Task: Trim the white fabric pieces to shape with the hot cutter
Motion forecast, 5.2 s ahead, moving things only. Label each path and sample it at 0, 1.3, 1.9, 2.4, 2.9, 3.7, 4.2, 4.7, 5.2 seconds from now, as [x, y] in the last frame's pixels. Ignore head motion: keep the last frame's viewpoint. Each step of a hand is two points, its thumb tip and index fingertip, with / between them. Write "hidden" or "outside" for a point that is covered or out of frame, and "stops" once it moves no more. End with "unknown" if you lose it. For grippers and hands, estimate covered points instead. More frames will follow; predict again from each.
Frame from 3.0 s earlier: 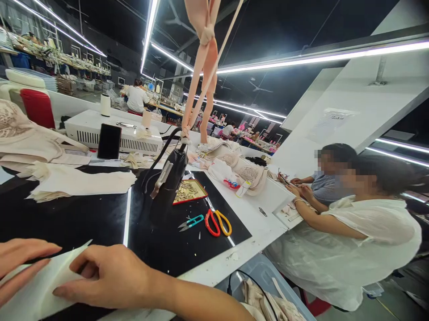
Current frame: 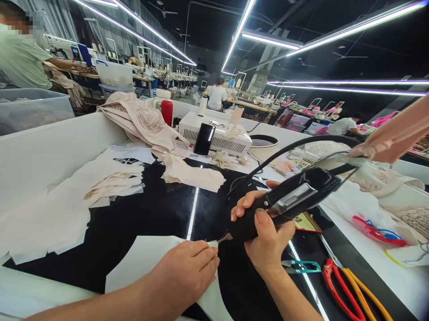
white fabric piece: [156, 259] [156, 258] [155, 258] [155, 258] [156, 257] [177, 261] [191, 263] [169, 252] [146, 239]
black hot cutter: [285, 202] [286, 201] [281, 200] [279, 204] [282, 203] [272, 198] [283, 194] [259, 191] [312, 218]
left hand: [215, 264]/[219, 261] [212, 262]/[218, 260] [210, 263]/[216, 261] [208, 261]/[215, 261] [207, 260]/[215, 262] unknown
right hand: [254, 204]/[267, 185] [251, 204]/[266, 187] [248, 202]/[263, 186] [248, 207]/[261, 189] [249, 206]/[262, 189] [241, 203]/[261, 198] [259, 207]/[284, 189] [238, 205]/[267, 196] [273, 228]/[280, 207]

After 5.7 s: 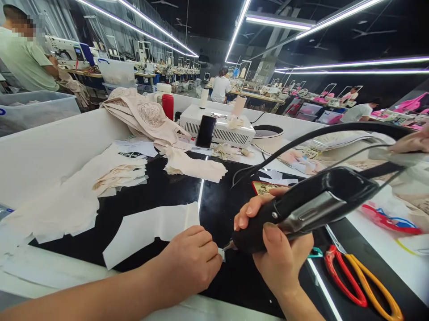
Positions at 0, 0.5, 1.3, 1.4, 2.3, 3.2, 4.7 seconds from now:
black hot cutter: [308, 207] [309, 208] [311, 207] [312, 207] [326, 211] [325, 219] [280, 204]
left hand: [218, 251]/[215, 263] [219, 249]/[212, 261] [212, 246]/[211, 258] [213, 246]/[211, 258] [215, 251]/[216, 256] [207, 244]/[209, 252] [203, 242]/[203, 253]
right hand: [264, 219]/[272, 197] [266, 218]/[275, 196] [268, 217]/[275, 206] [267, 215]/[274, 205] [274, 219]/[282, 197] [271, 228]/[281, 205] [245, 205]/[261, 190]

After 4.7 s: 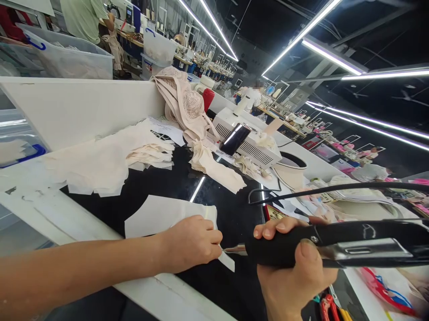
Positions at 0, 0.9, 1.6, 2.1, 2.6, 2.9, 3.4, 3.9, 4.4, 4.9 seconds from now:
white fabric piece: [172, 215] [170, 215] [171, 215] [168, 212] [179, 240] [186, 260] [180, 253] [178, 252] [177, 254] [175, 258]
black hot cutter: [339, 245] [362, 263] [364, 275] [361, 269] [352, 234] [341, 231] [319, 217] [303, 213] [308, 222] [311, 229]
left hand: [209, 243]/[207, 253] [211, 245]/[206, 253] [209, 242]/[204, 254] [218, 246]/[214, 246] unknown
right hand: [295, 231]/[308, 221] [317, 248]/[327, 234] [326, 261]/[333, 240] [315, 253]/[324, 237] [311, 224]/[320, 214] [303, 220]/[309, 211] [287, 211]/[291, 211] [277, 210]/[282, 208] [276, 219]/[285, 210] [280, 228]/[280, 217]

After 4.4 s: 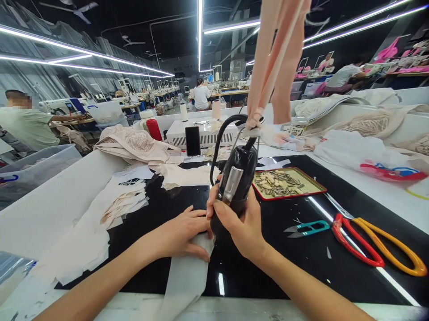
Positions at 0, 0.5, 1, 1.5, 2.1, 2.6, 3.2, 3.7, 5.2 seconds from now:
white fabric piece: [188, 277] [188, 282] [186, 285] [189, 287] [176, 279] [178, 276] [181, 277] [184, 276] hidden
black hot cutter: [234, 185] [235, 190] [233, 194] [243, 184] [243, 191] [256, 201] [221, 174] [213, 172] [223, 176]
left hand: [208, 260]/[215, 242] [208, 268]/[214, 242] [207, 270]/[222, 233] [194, 258]/[199, 257] [193, 237]/[203, 239] [193, 239]/[201, 240] [193, 242]/[201, 240] [189, 242]/[200, 240] unknown
right hand: [209, 200]/[219, 186] [209, 206]/[216, 194] [204, 210]/[212, 196] [215, 201]/[224, 186] [216, 208]/[222, 188] [230, 220]/[233, 197] [199, 186]/[208, 172] [194, 184]/[203, 171] [197, 189]/[212, 180]

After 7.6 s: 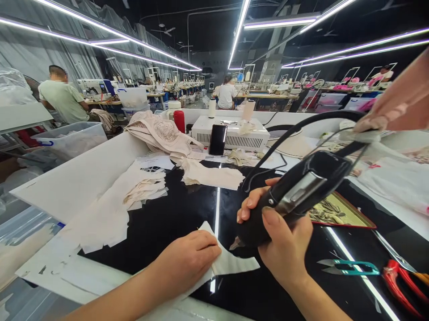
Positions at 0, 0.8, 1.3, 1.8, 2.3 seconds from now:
white fabric piece: [198, 275] [198, 276] [196, 272] [175, 262] [175, 261]
black hot cutter: [295, 196] [287, 195] [313, 200] [344, 219] [343, 218]
left hand: [216, 255]/[223, 256] [214, 255]/[224, 257] [214, 254]/[224, 255] [224, 267]/[235, 268] [223, 268]/[237, 268]
right hand: [261, 203]/[267, 188] [253, 205]/[260, 188] [274, 206]/[281, 189] [292, 228]/[301, 207] [291, 227]/[296, 205]

